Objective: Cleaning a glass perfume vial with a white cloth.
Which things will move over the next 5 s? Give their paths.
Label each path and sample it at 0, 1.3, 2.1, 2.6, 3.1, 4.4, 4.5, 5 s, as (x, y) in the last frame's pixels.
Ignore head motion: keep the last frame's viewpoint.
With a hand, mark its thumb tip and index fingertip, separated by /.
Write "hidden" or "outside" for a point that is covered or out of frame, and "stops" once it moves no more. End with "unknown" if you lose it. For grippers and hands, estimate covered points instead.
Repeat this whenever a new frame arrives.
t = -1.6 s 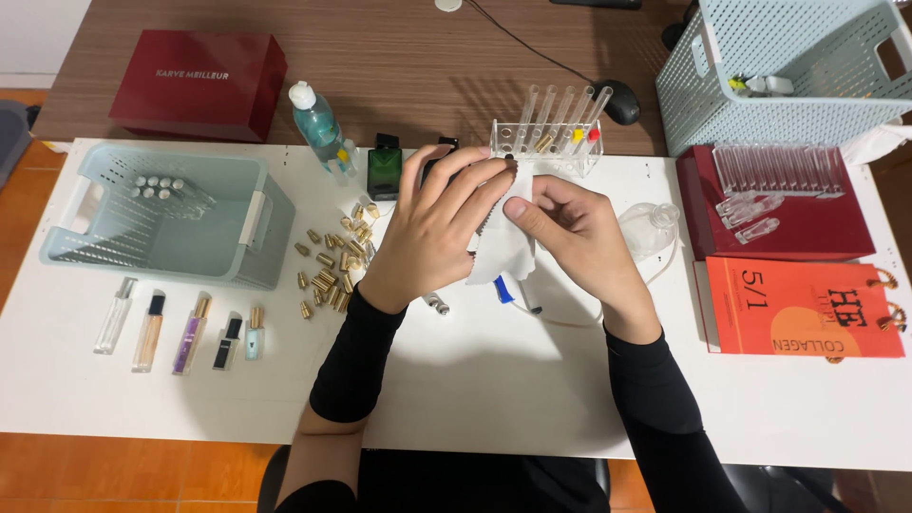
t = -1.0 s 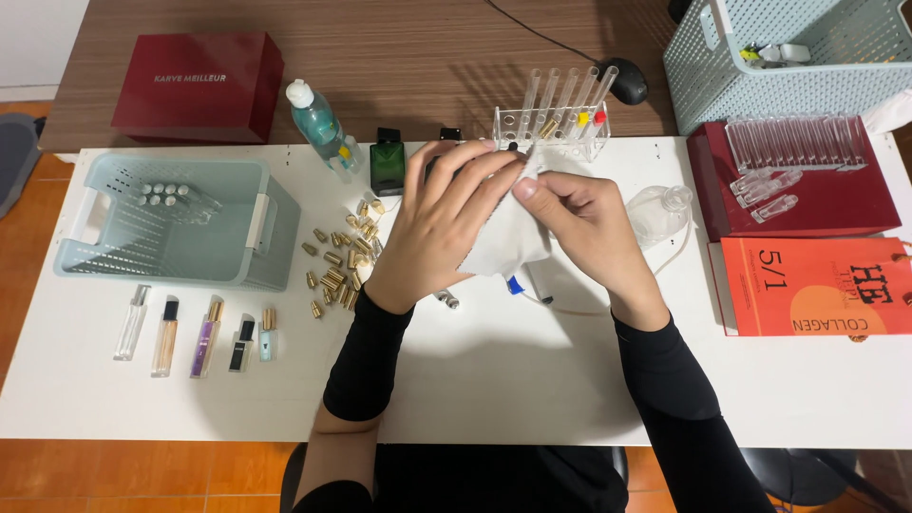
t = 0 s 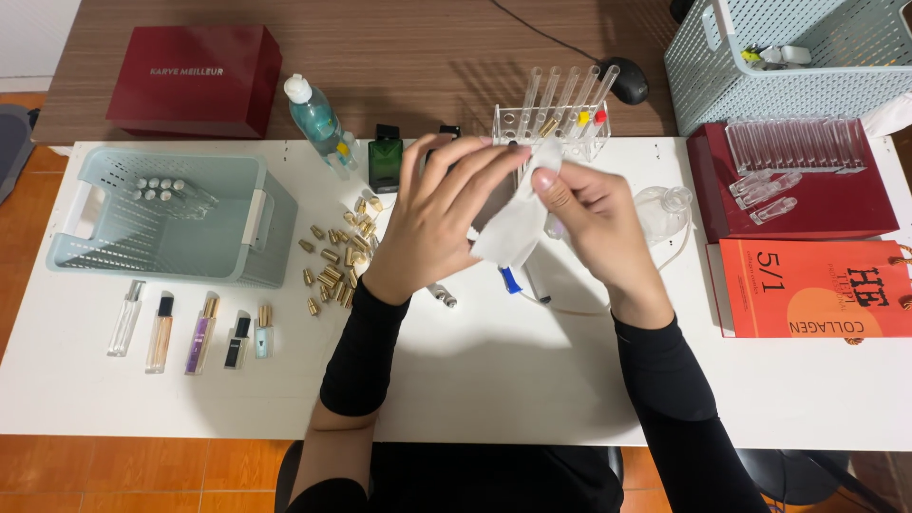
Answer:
white cloth: (519, 221) (511, 208) (515, 232) (517, 222) (520, 220) (505, 205) (504, 203) (503, 217)
clear glass perfume vial: hidden hidden (512, 189) (498, 209) (498, 220) (512, 242) stops
left hand: (509, 219)/(520, 151) (507, 220)/(504, 149) (490, 216)/(507, 157) (505, 235)/(515, 158) (516, 248)/(524, 172) (507, 244)/(508, 162) (508, 248)/(508, 164) (517, 265)/(519, 180)
right hand: (542, 179)/(526, 193) (508, 205)/(503, 181) (529, 183)/(515, 199) (512, 201)/(498, 194) (514, 194)/(501, 186) (512, 203)/(503, 188) (507, 226)/(499, 198) (518, 217)/(501, 200)

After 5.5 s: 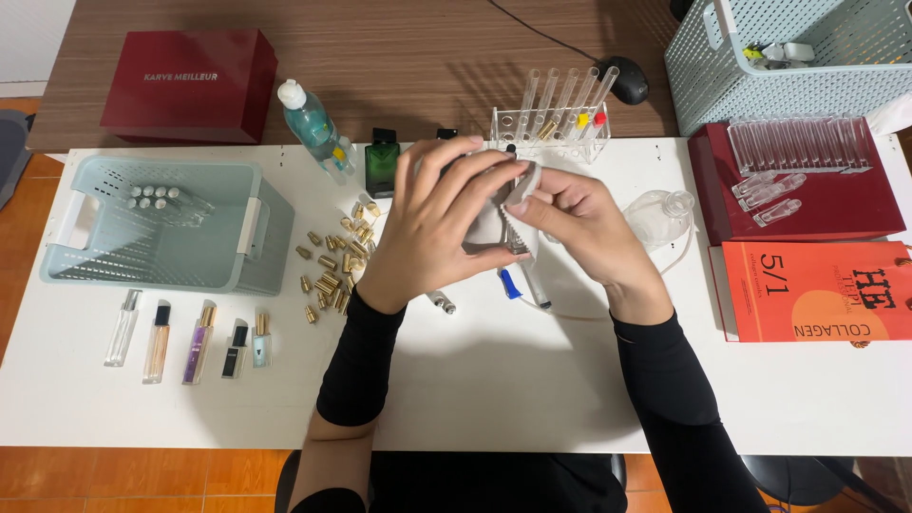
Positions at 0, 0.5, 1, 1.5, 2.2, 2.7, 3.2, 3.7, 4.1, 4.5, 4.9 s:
white cloth: (506, 212) (517, 224) (517, 224) (518, 223) (518, 231) (515, 208) (509, 210) (514, 231) (514, 231) (511, 232) (524, 235)
clear glass perfume vial: (509, 228) (505, 227) (505, 227) (502, 226) (503, 223) (504, 221) (502, 231) (500, 223) (498, 215) (497, 208) (508, 232)
left hand: (526, 261)/(516, 167) (514, 258)/(522, 167) (515, 260)/(522, 168) (511, 260)/(529, 168) (510, 255)/(529, 172) (509, 244)/(522, 166) (507, 250)/(518, 164) (495, 256)/(516, 171) (500, 259)/(515, 169) (504, 247)/(513, 161) (509, 260)/(526, 178)
right hand: (518, 199)/(498, 182) (514, 199)/(502, 204) (509, 207)/(499, 206) (510, 201)/(502, 205) (516, 205)/(507, 200) (514, 205)/(500, 184) (512, 209)/(498, 188) (516, 210)/(507, 215) (515, 213)/(503, 208) (505, 226)/(498, 214) (529, 209)/(517, 215)

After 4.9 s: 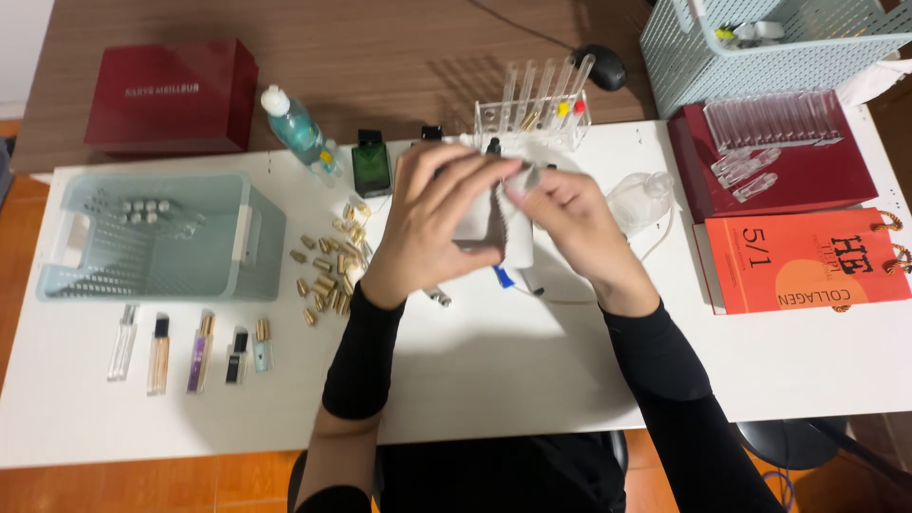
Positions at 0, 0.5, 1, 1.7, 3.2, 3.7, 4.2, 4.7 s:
right hand: (517, 195)/(505, 202) (510, 190)/(497, 185) (508, 205)/(496, 183) (506, 199)/(495, 182) (504, 205)/(495, 190) (505, 204)/(500, 193) (508, 207)/(500, 195) (510, 212)/(498, 204)

